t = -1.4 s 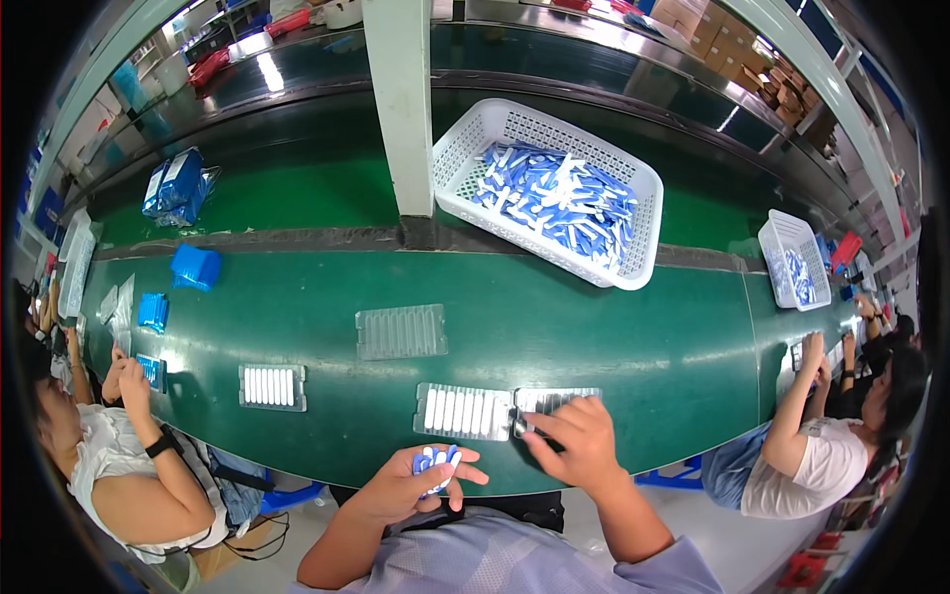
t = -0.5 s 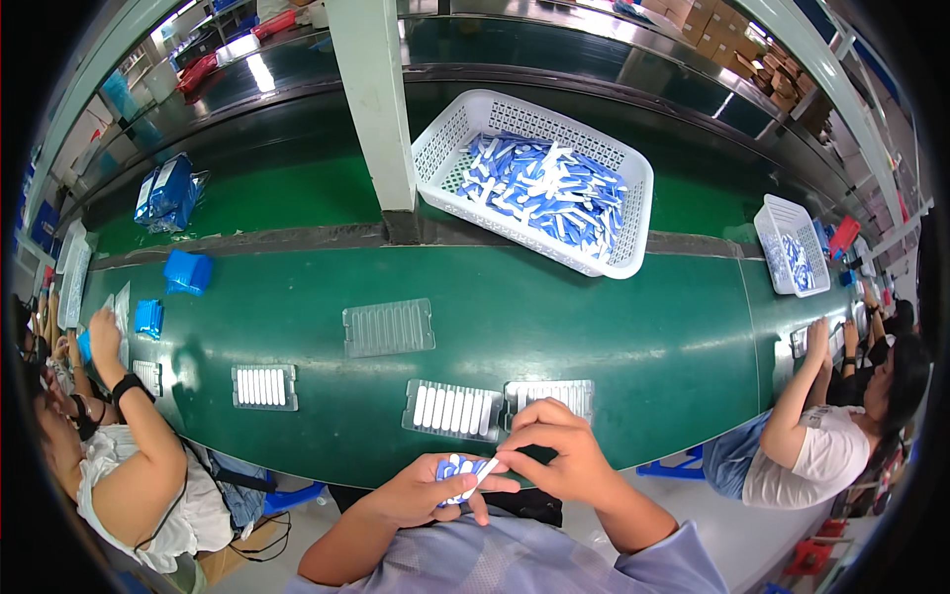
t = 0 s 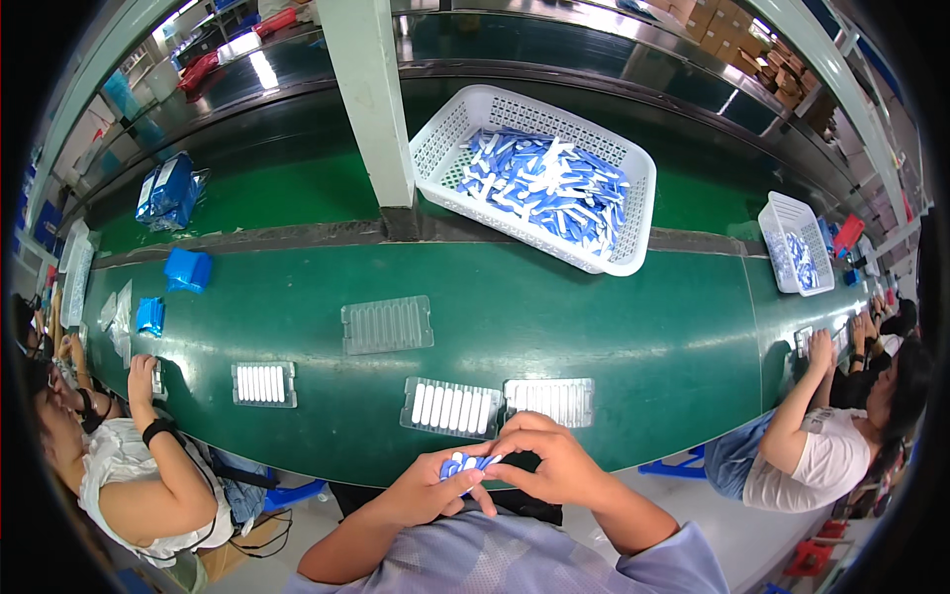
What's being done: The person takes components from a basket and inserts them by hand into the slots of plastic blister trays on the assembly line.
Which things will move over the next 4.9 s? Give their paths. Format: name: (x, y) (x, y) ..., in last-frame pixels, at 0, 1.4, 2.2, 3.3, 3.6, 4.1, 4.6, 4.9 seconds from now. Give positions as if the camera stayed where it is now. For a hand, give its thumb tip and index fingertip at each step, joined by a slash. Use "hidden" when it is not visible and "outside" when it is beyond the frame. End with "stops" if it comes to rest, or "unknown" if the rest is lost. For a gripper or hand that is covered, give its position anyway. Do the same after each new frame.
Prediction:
bunch of blue and white components: (462, 468) (452, 462) (459, 454) (443, 455) (436, 463) (446, 466) (443, 468) (463, 470)
left hand: (483, 470)/(498, 448) (473, 466)/(483, 464) (479, 452)/(490, 447) (473, 467)/(484, 452) (452, 465)/(473, 450) (462, 468)/(485, 452) (457, 474)/(484, 455) (480, 476)/(504, 458)
right hand: (495, 476)/(497, 461) (547, 434)/(555, 430) (513, 455)/(517, 445) (578, 415)/(579, 413) (587, 397)/(586, 394) (563, 386)/(563, 378) (553, 398)/(543, 357) (500, 468)/(496, 455)

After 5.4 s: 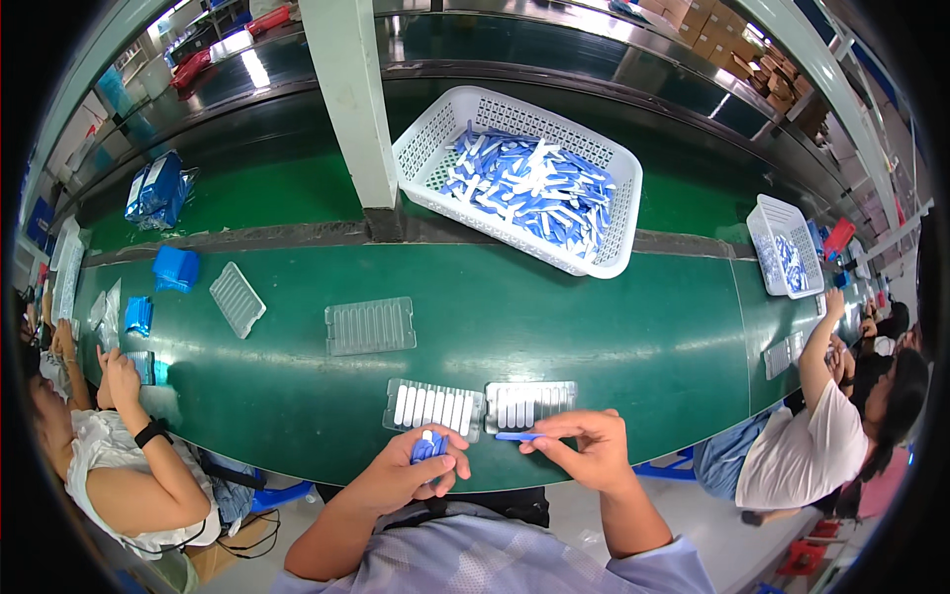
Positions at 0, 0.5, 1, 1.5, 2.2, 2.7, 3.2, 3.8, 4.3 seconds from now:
bunch of blue and white components: (429, 448) (380, 436) (331, 421) (285, 403) (393, 474) (396, 467) (385, 463) (400, 472) (394, 461)
clear plastic blister tray: (433, 410) (433, 411) (407, 407) (222, 385) (222, 385) (222, 385) (222, 385) hidden hidden
clear plastic blister tray: (531, 407) (531, 407) (527, 411) (453, 415) (429, 419) stops
left hand: (453, 458)/(465, 446) (454, 448)/(456, 397) (437, 440)/(433, 385) (330, 421)/(316, 378) (407, 475)/(438, 459) (410, 468)/(434, 460) (391, 452)/(420, 443) (413, 472)/(440, 461) (405, 456)/(431, 444)
right hand: (540, 441)/(537, 432) (558, 402)/(557, 395) (547, 421)/(547, 365) (482, 445)/(492, 390) (424, 454)/(417, 438) (436, 449)/(438, 440) (465, 451)/(459, 425) (472, 404)/(472, 403) (463, 405)/(468, 400)

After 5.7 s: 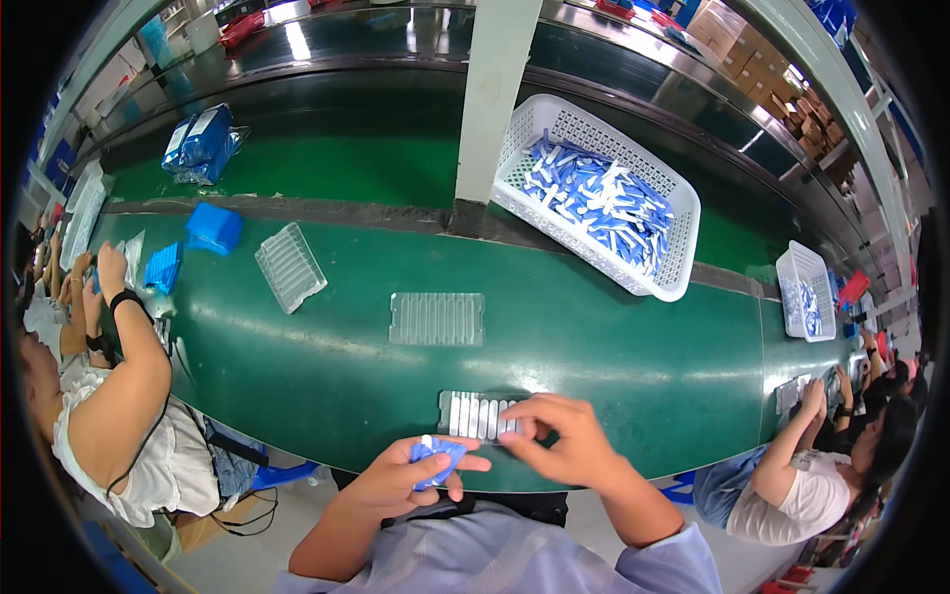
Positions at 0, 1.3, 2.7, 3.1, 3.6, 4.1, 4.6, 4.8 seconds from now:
bunch of blue and white components: (435, 459) (393, 412) (398, 414) stops
left hand: (446, 455)/(470, 444) (399, 404)/(427, 393) (404, 404)/(433, 392) (406, 405)/(436, 397) (406, 402)/(434, 394) (416, 408)/(444, 396) (406, 409)/(434, 399) (408, 410)/(435, 400)
right hand: (506, 442)/(510, 418) (413, 389)/(409, 373) (426, 339)/(423, 303) (442, 326)/(442, 323) (433, 327)/(426, 293) (443, 370)/(443, 363) (466, 312)/(461, 310) (454, 321)/(451, 315)

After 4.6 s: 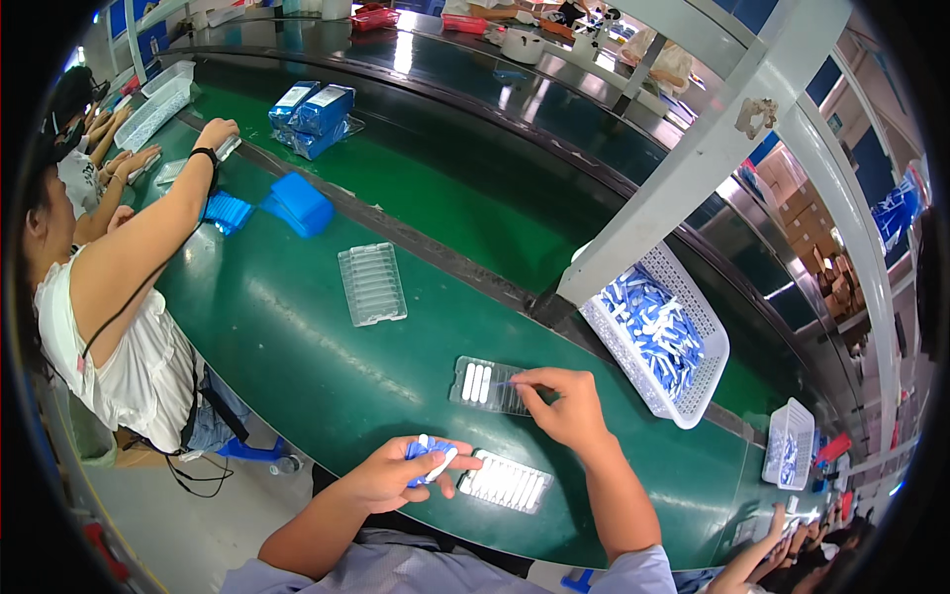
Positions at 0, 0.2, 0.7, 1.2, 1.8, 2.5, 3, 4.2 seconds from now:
bunch of blue and white components: (429, 457) (430, 458) (434, 459) (443, 463) (451, 462) (459, 455) (460, 469) hidden
left hand: (445, 453)/(466, 451) (446, 454)/(466, 452) (450, 455)/(472, 454) (456, 458)/(478, 457) (467, 460)/(490, 453) (481, 457)/(498, 457) (482, 474)/(493, 472) unknown
right hand: (526, 387)/(523, 384) (514, 391)/(513, 385) (505, 382)/(503, 341) (471, 460)/(471, 450) (509, 449)/(505, 442) (523, 447)/(526, 443) (506, 457)/(504, 456) (499, 434)/(497, 396)

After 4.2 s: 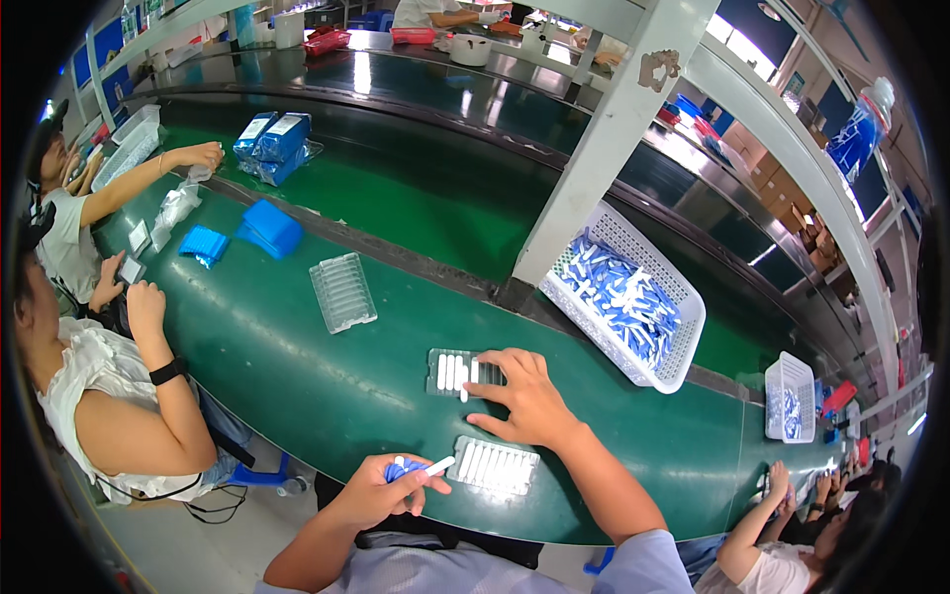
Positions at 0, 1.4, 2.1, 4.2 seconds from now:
clear plastic blister tray: (493, 466) (383, 429) (292, 365) (292, 365)
right hand: (478, 419)/(471, 383) (439, 459)/(449, 422) (467, 482)/(466, 470) (511, 397)/(509, 403)

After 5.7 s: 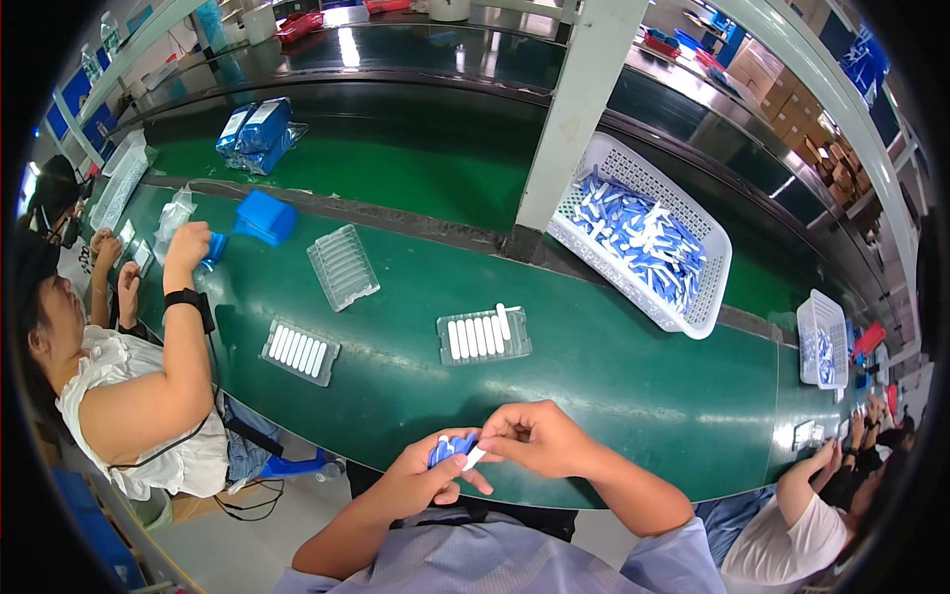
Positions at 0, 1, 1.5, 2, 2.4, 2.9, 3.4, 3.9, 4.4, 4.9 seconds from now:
bunch of blue and white components: (451, 450) (455, 448) (447, 440) (418, 448) (422, 450) (438, 461) (408, 477) (411, 453) (396, 428) (396, 437)
clear plastic blister tray: (484, 336) (484, 336) (484, 336) (485, 337) (487, 341) (396, 394) (366, 376) stops
clear plastic blister tray: (343, 267) (343, 267) (343, 267) (343, 267) (343, 267) (343, 267) (338, 261) (493, 374) (550, 395) (609, 413)
clear plastic blister tray: hidden hidden hidden hidden hidden hidden hidden (451, 343) (470, 356) (522, 411)
left hand: (470, 458)/(483, 435) (471, 448)/(483, 448) (462, 445)/(469, 445) (433, 450)/(441, 447) (437, 452)/(445, 448) (452, 465)/(465, 466) (423, 480)/(437, 483) (425, 453)/(434, 452) (410, 426)/(419, 425) (411, 435)/(419, 434)
right hand: (486, 451)/(480, 442) (497, 448)/(483, 437) (542, 353)/(543, 349) (520, 365)/(522, 341) (519, 367)/(523, 324) (429, 431)/(427, 375) (337, 293)/(361, 231) (507, 407)/(504, 341) (529, 424)/(539, 359) (560, 436)/(548, 419)

